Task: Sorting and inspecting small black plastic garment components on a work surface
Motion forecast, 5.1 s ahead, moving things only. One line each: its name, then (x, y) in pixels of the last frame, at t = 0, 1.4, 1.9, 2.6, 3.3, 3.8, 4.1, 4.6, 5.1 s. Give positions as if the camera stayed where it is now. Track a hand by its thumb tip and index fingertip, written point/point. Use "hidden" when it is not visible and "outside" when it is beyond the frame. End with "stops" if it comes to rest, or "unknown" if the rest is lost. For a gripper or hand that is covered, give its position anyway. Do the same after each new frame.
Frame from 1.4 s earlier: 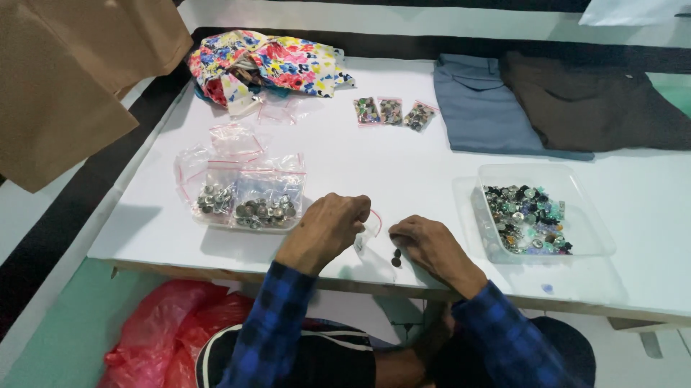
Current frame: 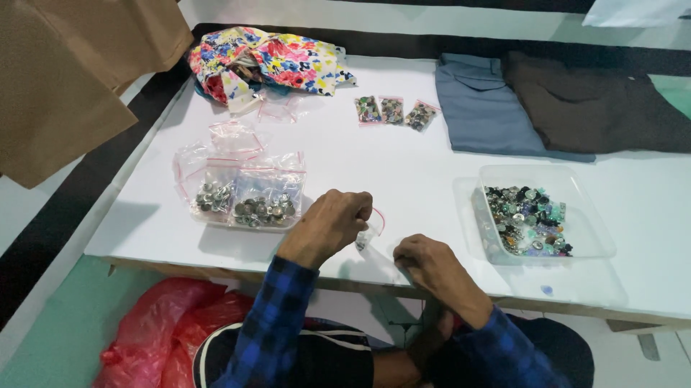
small clear zip bag of buttons: (368, 231) (383, 230) (385, 239) (397, 225) (390, 222) (230, 190) (221, 185) (231, 189) (225, 181)
left hand: (361, 227)/(362, 223) (382, 220)/(371, 180) (390, 213)/(384, 211) (400, 230)/(380, 206) (386, 232)/(371, 205) (223, 191)/(208, 186) (208, 180)/(201, 184) (197, 171)/(202, 167) (190, 172)/(195, 166)
right hand: (397, 261)/(392, 253) (398, 218)/(392, 196) (395, 211)/(390, 210) (406, 203)/(402, 202) (401, 201)/(398, 201) (231, 158)/(235, 156) (226, 151)/(227, 149) (216, 171)/(209, 164) (209, 161)/(209, 159)

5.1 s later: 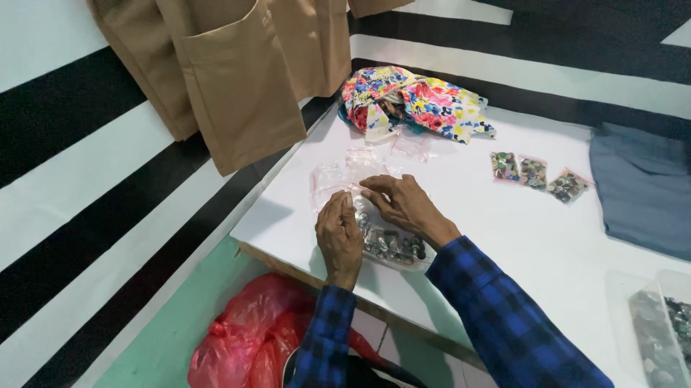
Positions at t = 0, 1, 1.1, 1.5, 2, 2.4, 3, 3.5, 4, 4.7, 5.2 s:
small clear zip bag of buttons: (358, 208) (346, 216) stops
left hand: (349, 199)/(350, 193) (361, 215)/(354, 206) (375, 222)/(368, 214) (524, 277)/(527, 268) outside (676, 337)/outside (676, 327)/outside (671, 328)/(671, 319) (663, 334)/(673, 324) outside (690, 344)/outside
right hand: (363, 191)/(358, 188) (391, 203)/(390, 187) (406, 206)/(406, 194) (511, 217)/(510, 225) outside (688, 354)/(684, 342) outside outside outside outside outside

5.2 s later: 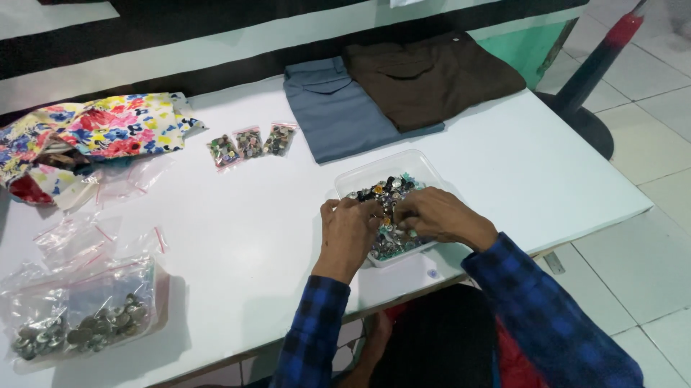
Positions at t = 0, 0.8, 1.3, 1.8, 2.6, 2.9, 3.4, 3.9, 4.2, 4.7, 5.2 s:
dark round button: hidden (350, 213) (272, 270) (274, 269) (272, 270) stops
dark round button: hidden (356, 212) (281, 268) stops
left hand: (373, 222)/(381, 220) (345, 221)/(339, 215) (257, 282)/(255, 278) (255, 282)/(254, 273) (252, 281)/(249, 275) (254, 282)/(248, 274) (263, 284)/(246, 269) (359, 228)/(367, 216) (367, 220)/(374, 218) (383, 217)/(389, 220) (387, 204)/(392, 197)
right hand: (402, 224)/(396, 221) (349, 225)/(338, 214) (274, 279)/(263, 269) (267, 278)/(258, 269) (261, 275)/(252, 269) (265, 277)/(258, 264) (273, 276)/(268, 255) (397, 215)/(384, 207) (396, 211)/(387, 205) (411, 202)/(404, 195) (400, 199)/(392, 189)

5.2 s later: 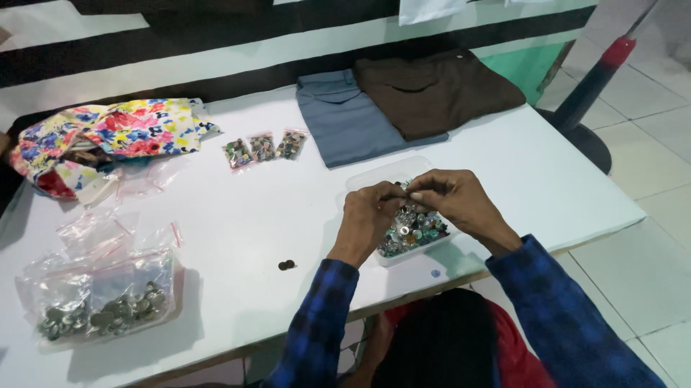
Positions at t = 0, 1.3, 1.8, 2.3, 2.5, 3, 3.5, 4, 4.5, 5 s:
dark round button: (401, 195) (276, 274) (276, 272) (278, 270) (277, 271) (278, 271) (276, 272) stops
dark round button: (409, 195) (288, 271) (287, 270) (286, 269) (287, 269) (285, 269) (285, 270) stops
left hand: (401, 201)/(406, 195) (261, 285)/(259, 277) (266, 283)/(262, 272) (269, 282)/(262, 268) (268, 282)/(264, 270) (263, 282)/(262, 268) (259, 280)/(255, 263) (259, 279)/(261, 273) (265, 282)/(257, 264) (273, 280)/(264, 264)
right hand: (414, 196)/(407, 187) (280, 280)/(281, 260) (279, 276)/(277, 261) (278, 277)/(276, 262) (278, 275)/(276, 261) (274, 276)/(274, 261) (277, 273)/(274, 257) (275, 274)/(274, 258) (280, 275)/(277, 257) (293, 286)/(286, 256)

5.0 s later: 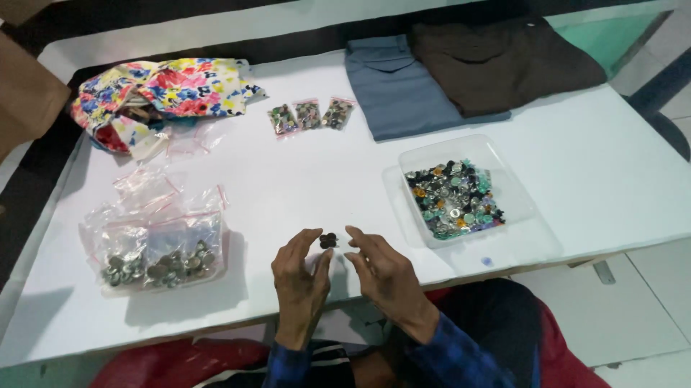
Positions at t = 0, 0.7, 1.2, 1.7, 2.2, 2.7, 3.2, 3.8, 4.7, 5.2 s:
left hand: (331, 248)/(321, 232) (424, 191)/(435, 180) (441, 196)/(442, 182) (437, 191)/(443, 185) (433, 200)/(439, 192) (434, 200)/(441, 195) (433, 201)/(440, 194) (434, 200)/(440, 196) (435, 194)/(441, 187) (373, 241)/(372, 238)
right hand: (351, 257)/(348, 227) (450, 184)/(443, 176) (456, 189)/(450, 185) (468, 191)/(457, 184) (470, 185)/(461, 184) (463, 187)/(457, 185) (462, 194)/(456, 191) (466, 192)/(459, 186) (457, 191)/(449, 185) (399, 238)/(391, 230)

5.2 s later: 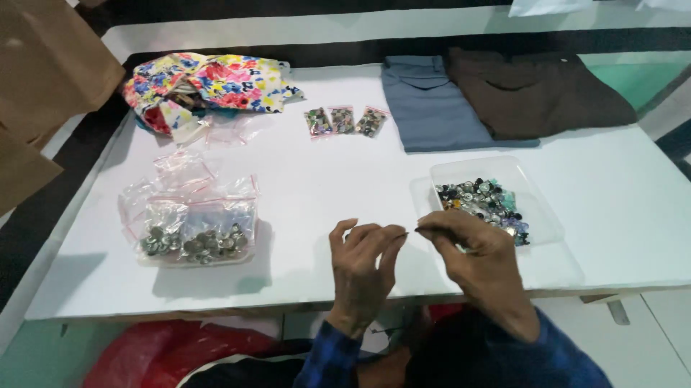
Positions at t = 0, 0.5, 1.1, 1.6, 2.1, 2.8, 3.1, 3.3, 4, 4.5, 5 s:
dark round button: (405, 234) (346, 249) (346, 247) (345, 247) (346, 247) (346, 248) (346, 248) (344, 247) (339, 252) stops
dark round button: (418, 230) (354, 248) (355, 247) (355, 247) (355, 248) (353, 247) (353, 247) (352, 247) (350, 252) stops
left hand: (401, 235)/(401, 231) (337, 257)/(339, 248) (335, 255)/(328, 241) (336, 254)/(328, 239) (336, 254)/(329, 239) (332, 250)/(331, 235) (332, 248)/(331, 233) (333, 249)/(330, 233) (454, 219)/(462, 214) (454, 204)/(477, 193) (449, 214)/(468, 201)
right hand: (427, 234)/(420, 225) (354, 255)/(350, 247) (352, 252)/(356, 234) (354, 252)/(358, 234) (354, 252)/(358, 231) (352, 247)/(352, 229) (351, 246)/(351, 228) (353, 245)/(352, 229) (494, 208)/(476, 194) (485, 194)/(479, 193) (518, 209)/(508, 209)

